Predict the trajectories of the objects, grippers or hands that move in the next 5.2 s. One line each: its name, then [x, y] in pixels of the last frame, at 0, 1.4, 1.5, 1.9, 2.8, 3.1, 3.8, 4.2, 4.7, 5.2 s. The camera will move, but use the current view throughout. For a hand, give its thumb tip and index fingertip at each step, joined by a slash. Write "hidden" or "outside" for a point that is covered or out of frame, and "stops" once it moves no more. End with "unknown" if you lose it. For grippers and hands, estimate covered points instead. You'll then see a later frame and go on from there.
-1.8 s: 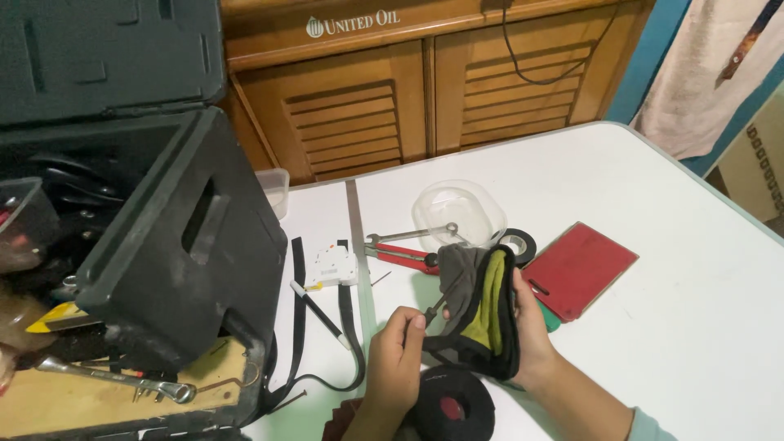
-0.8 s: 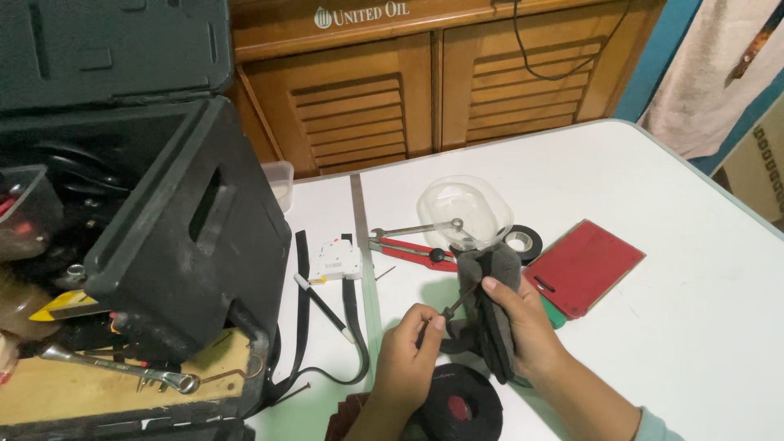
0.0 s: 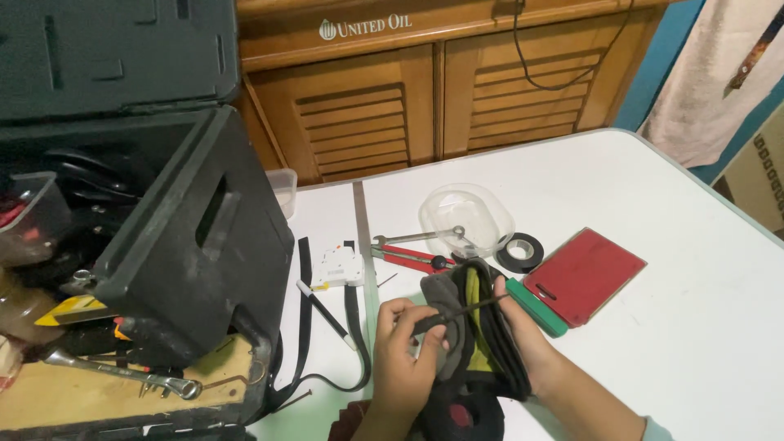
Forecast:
gray and green cloth: [475, 328] [491, 312] [490, 313] [487, 311] [515, 293] [493, 315] [494, 310] [493, 308] [493, 308] [497, 299]
black-handled screwdriver: [456, 312] [461, 337] [459, 338] [454, 319] [470, 305] [470, 306] [464, 300] stops
left hand: [440, 327]/[436, 317] [460, 344]/[455, 330] [468, 353]/[456, 336] [452, 335]/[450, 340] [430, 319]/[439, 337] [429, 321]/[436, 336] [428, 316]/[433, 331] stops
right hand: [501, 280]/[449, 300] [481, 287]/[485, 263] [478, 289]/[484, 260] [476, 291]/[490, 259] [545, 251]/[512, 253] [553, 266]/[468, 272] [497, 271]/[482, 277] [498, 268]/[484, 278] [496, 267]/[483, 275] [510, 260]/[488, 261]

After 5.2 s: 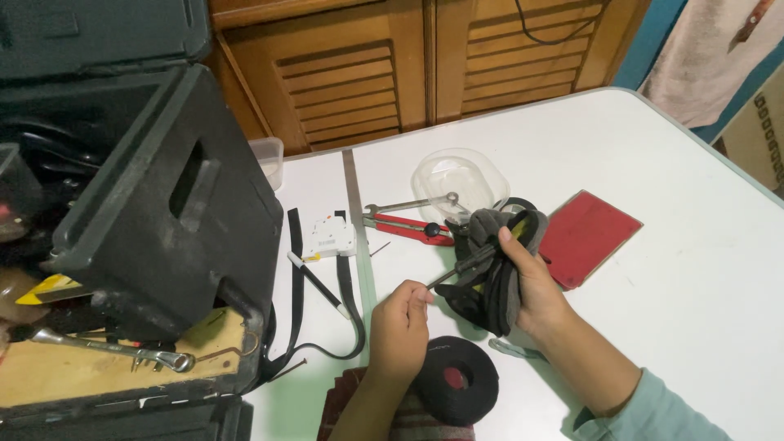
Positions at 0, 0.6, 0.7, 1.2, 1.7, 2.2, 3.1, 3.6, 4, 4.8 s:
gray and green cloth: [492, 269] [493, 271] [494, 273] [493, 270] [483, 287] [500, 269] [501, 267] [482, 289] [499, 272] [483, 291]
black-handled screwdriver: [458, 268] [459, 268] [459, 269] [458, 265] [455, 268] [459, 263] [460, 264] [450, 271] [454, 264] [443, 291]
left hand: [423, 288]/[428, 302] [421, 289]/[430, 302] [421, 291]/[428, 301] [421, 287]/[429, 298] [418, 287]/[427, 299] [419, 286]/[428, 298] [419, 285]/[428, 298] [417, 284]/[426, 296] [416, 284]/[420, 287] [428, 306]/[432, 295]
right hand: [505, 229]/[483, 231] [504, 230]/[483, 234] [505, 230]/[483, 232] [506, 228]/[483, 233] [479, 250]/[467, 254] [516, 222]/[490, 228] [520, 222]/[486, 228] [476, 258]/[465, 254] [501, 234]/[488, 235] [475, 260]/[466, 255]

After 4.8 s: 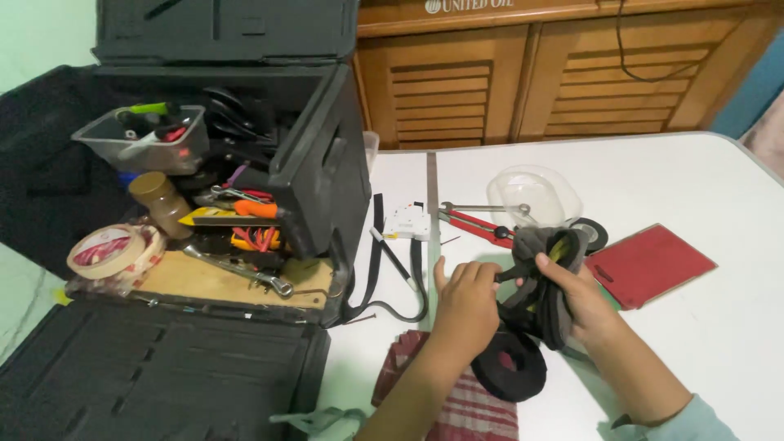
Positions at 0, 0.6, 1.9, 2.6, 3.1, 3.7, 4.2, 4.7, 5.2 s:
gray and green cloth: [543, 285] [486, 317] [304, 325] [287, 311] [276, 307] [274, 303] [355, 315] [498, 289] [488, 288]
black-handled screwdriver: [507, 274] [438, 338] hidden [233, 270] [244, 268] stops
left hand: [491, 285]/[496, 276] [400, 339]/[413, 334] [250, 269]/[251, 252] [235, 285]/[223, 253] [245, 292]/[228, 262] [239, 291]/[214, 261] [285, 326]/[283, 323] [424, 328]/[426, 322] [431, 347]/[436, 336]
right hand: [540, 256]/[532, 253] [473, 356]/[472, 296] [310, 344]/[300, 303] [311, 326]/[294, 291] [304, 314]/[281, 289] [301, 313]/[274, 280] [382, 321]/[354, 286] [502, 270]/[502, 254] [491, 272]/[489, 257]

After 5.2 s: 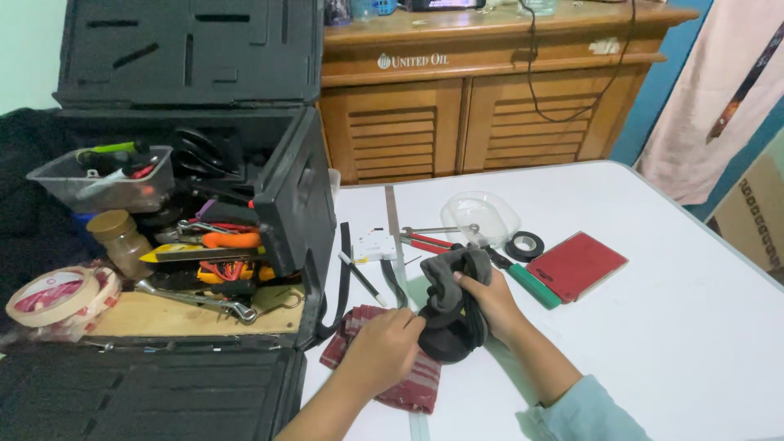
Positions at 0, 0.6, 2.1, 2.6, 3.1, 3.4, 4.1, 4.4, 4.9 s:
gray and green cloth: [454, 292] [464, 288] [476, 285] [489, 272] [445, 315] [436, 322] [431, 322] [441, 312] [494, 275]
left hand: [414, 344]/[418, 333] [399, 315]/[402, 308] [394, 318]/[378, 297] [411, 326]/[409, 299] [437, 344]/[421, 333] [424, 328]/[425, 318] [421, 325]/[402, 278] [447, 367]/[438, 296] [427, 338]/[428, 304]
right hand: [456, 277]/[453, 265] [472, 266]/[463, 261] [487, 262]/[481, 257] [510, 250]/[486, 242] [461, 308]/[446, 278] [458, 291]/[443, 284] [452, 301]/[428, 286] [444, 323]/[431, 283] [486, 260]/[487, 244]

